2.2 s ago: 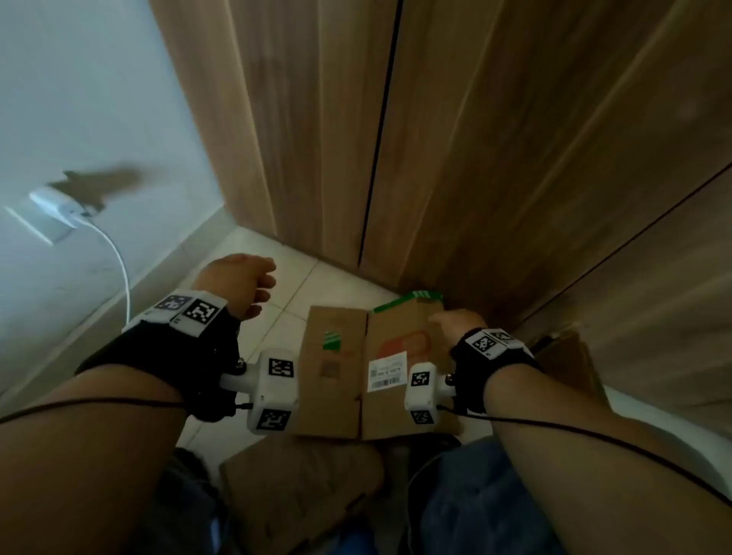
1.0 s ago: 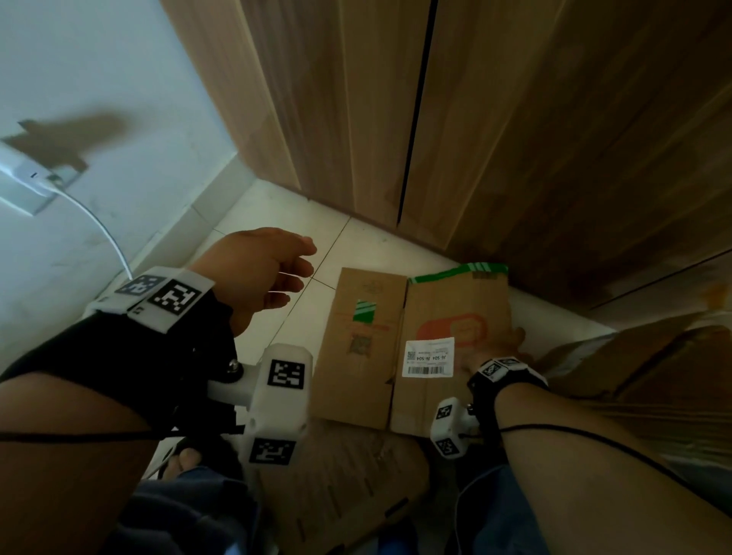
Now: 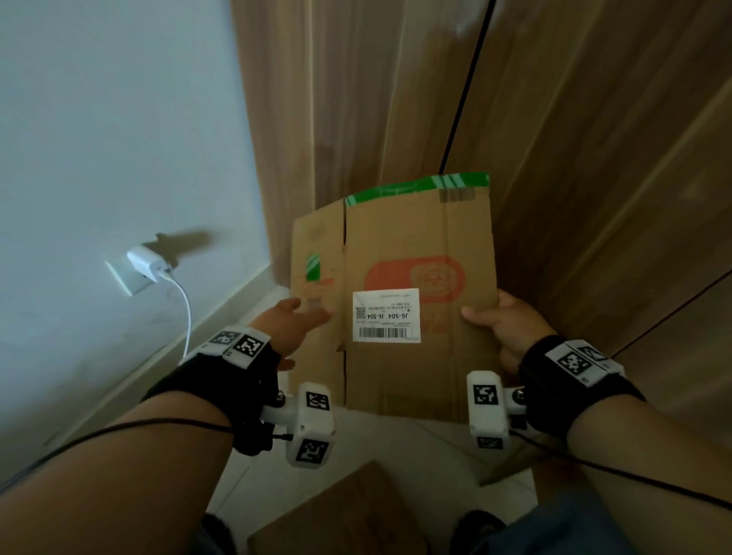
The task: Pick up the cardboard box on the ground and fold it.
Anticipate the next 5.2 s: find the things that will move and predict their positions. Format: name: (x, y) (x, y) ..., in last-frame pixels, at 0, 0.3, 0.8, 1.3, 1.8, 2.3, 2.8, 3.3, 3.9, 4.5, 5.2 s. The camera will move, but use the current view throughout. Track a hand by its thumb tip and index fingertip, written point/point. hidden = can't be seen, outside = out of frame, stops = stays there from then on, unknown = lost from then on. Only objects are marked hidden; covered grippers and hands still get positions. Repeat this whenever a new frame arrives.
cardboard box with green tape: (395, 300) (377, 279) (359, 281) (372, 272) (364, 263) (348, 261) (323, 261) (342, 256) (329, 249) (305, 251) (314, 284)
left hand: (336, 302)/(301, 297) (344, 281)/(297, 271) (336, 315)/(333, 298) (347, 304)/(344, 288) (330, 313)/(348, 291) (341, 306)/(347, 285) (343, 302)/(340, 266) (329, 284)/(330, 272) (321, 270)/(306, 260) (313, 268)/(303, 263) (315, 276)/(290, 273)
right hand: (457, 308)/(457, 288) (423, 298)/(415, 271) (393, 294)/(388, 272) (431, 296)/(388, 281) (445, 243)/(370, 257) (352, 311)/(350, 319) (336, 292)/(323, 319) (369, 300)/(373, 325) (355, 309)/(366, 291) (336, 369)/(352, 281) (373, 300)/(373, 293)

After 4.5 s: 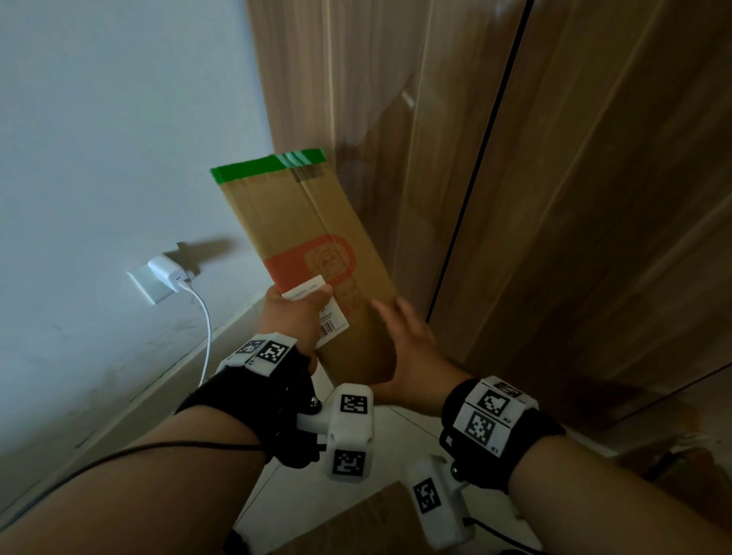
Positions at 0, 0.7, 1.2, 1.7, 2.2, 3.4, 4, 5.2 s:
cardboard box with green tape: (318, 266) (328, 302) (340, 280) (333, 273) (342, 274) (307, 252) (320, 309) (318, 318)
left hand: (328, 284)/(318, 277) (331, 292)/(305, 286) (296, 279)/(288, 284) (287, 271)/(287, 272) (318, 268)/(317, 275) (290, 267)/(284, 268) (314, 326)/(300, 327) (303, 356)/(298, 357)
right hand: (351, 399)/(372, 297) (395, 318)/(395, 310) (426, 279)/(414, 278) (415, 304)/(411, 305) (413, 302)/(401, 293) (392, 325)/(385, 298) (356, 345)/(370, 335) (359, 332)/(386, 334)

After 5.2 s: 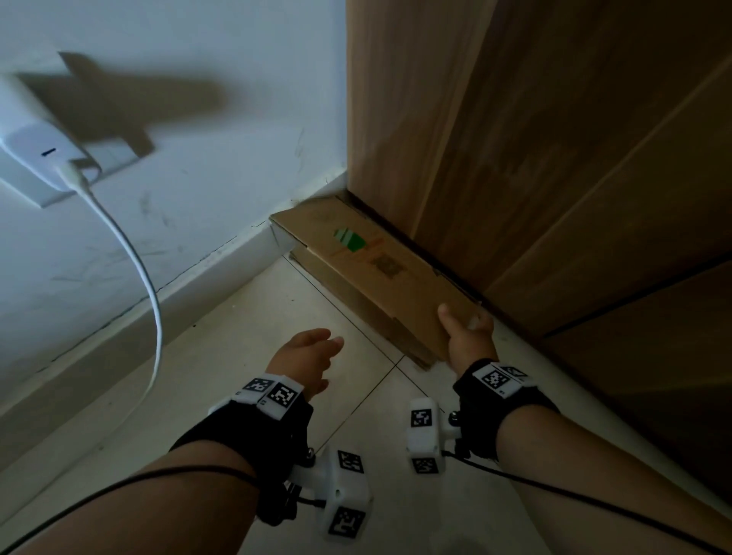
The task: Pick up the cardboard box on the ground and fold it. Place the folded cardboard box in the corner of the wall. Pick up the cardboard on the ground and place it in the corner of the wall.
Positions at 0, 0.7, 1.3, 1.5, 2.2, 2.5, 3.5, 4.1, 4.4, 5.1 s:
cardboard box with green tape: (377, 272) (369, 274) (377, 286) (379, 284) (376, 286) (375, 283) (382, 287) stops
left hand: (341, 339)/(333, 330) (344, 336)/(338, 331) (341, 353)/(333, 345) (346, 355)/(338, 348) (341, 361)/(334, 352) (342, 356)/(335, 348) (379, 337)/(373, 332) (383, 439)/(371, 424) (379, 458)/(368, 443) (363, 483)/(344, 447)
right hand: (440, 306)/(479, 310) (433, 346)/(437, 314) (431, 351)/(449, 309) (428, 349)/(450, 306) (409, 348)/(461, 303) (415, 344)/(469, 296) (492, 333)/(506, 320) (459, 542)/(486, 508) outside (462, 514)/(458, 510)

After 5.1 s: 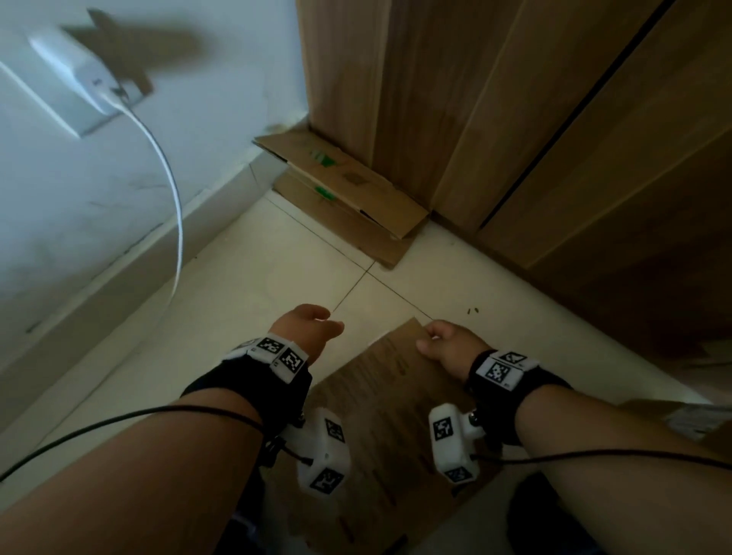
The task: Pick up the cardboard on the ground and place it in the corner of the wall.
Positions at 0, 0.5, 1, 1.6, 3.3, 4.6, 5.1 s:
flat cardboard with printed text: (380, 429) (423, 447) hidden hidden (344, 187) (331, 199) (331, 197)
left hand: (343, 322)/(328, 311) (341, 330)/(328, 300) (205, 136)/(196, 138) (158, 91)/(189, 76) (327, 255)/(320, 241) (331, 259)/(303, 255) (329, 253)/(303, 222)
right hand: (415, 340)/(413, 342) (455, 237)/(445, 230) outside (678, 18)/(561, 79) (419, 208)/(419, 208) (367, 229)/(377, 202) (381, 221)/(380, 192)

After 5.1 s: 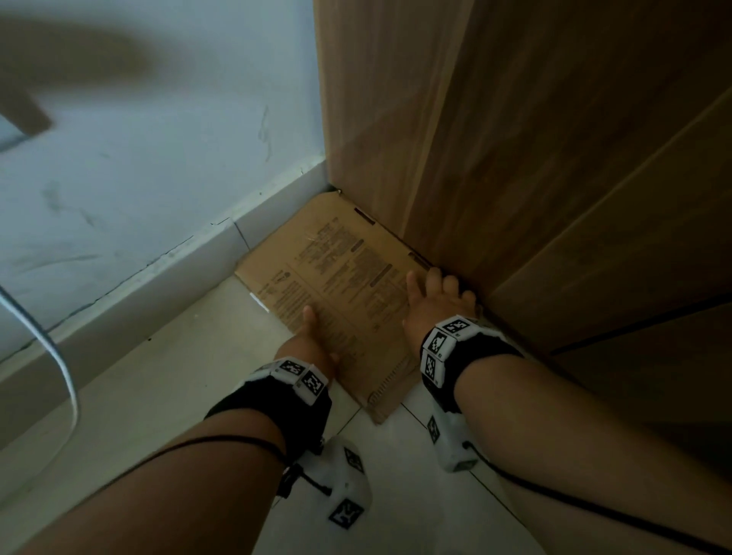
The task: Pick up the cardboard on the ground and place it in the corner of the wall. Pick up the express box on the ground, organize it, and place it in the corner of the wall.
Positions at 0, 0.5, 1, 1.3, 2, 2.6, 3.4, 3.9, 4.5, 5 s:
left hand: (331, 352)/(301, 302) (324, 354)/(299, 298) (318, 340)/(274, 284) (318, 342)/(262, 270) unknown
right hand: (409, 314)/(411, 270) (411, 326)/(415, 278) (414, 335)/(428, 288) (472, 355)/(495, 291) unknown

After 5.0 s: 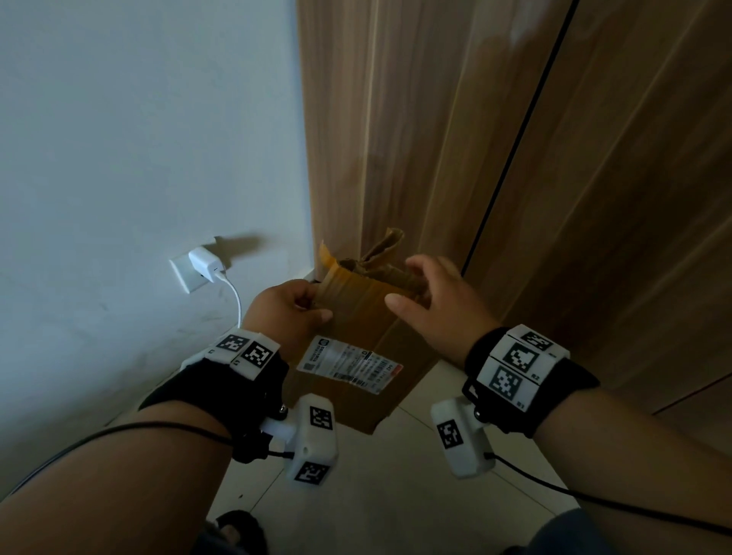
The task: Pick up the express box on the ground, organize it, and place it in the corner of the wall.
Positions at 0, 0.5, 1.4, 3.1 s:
express box with yellow tape: (360, 341) (364, 347) (349, 309) (335, 307)
left hand: (330, 308)/(329, 301) (344, 326)/(339, 319) (317, 277)/(310, 272) (299, 322)/(295, 320)
right hand: (388, 290)/(399, 260) (403, 305)/(391, 305) (416, 292)/(442, 254) (371, 329)/(372, 328)

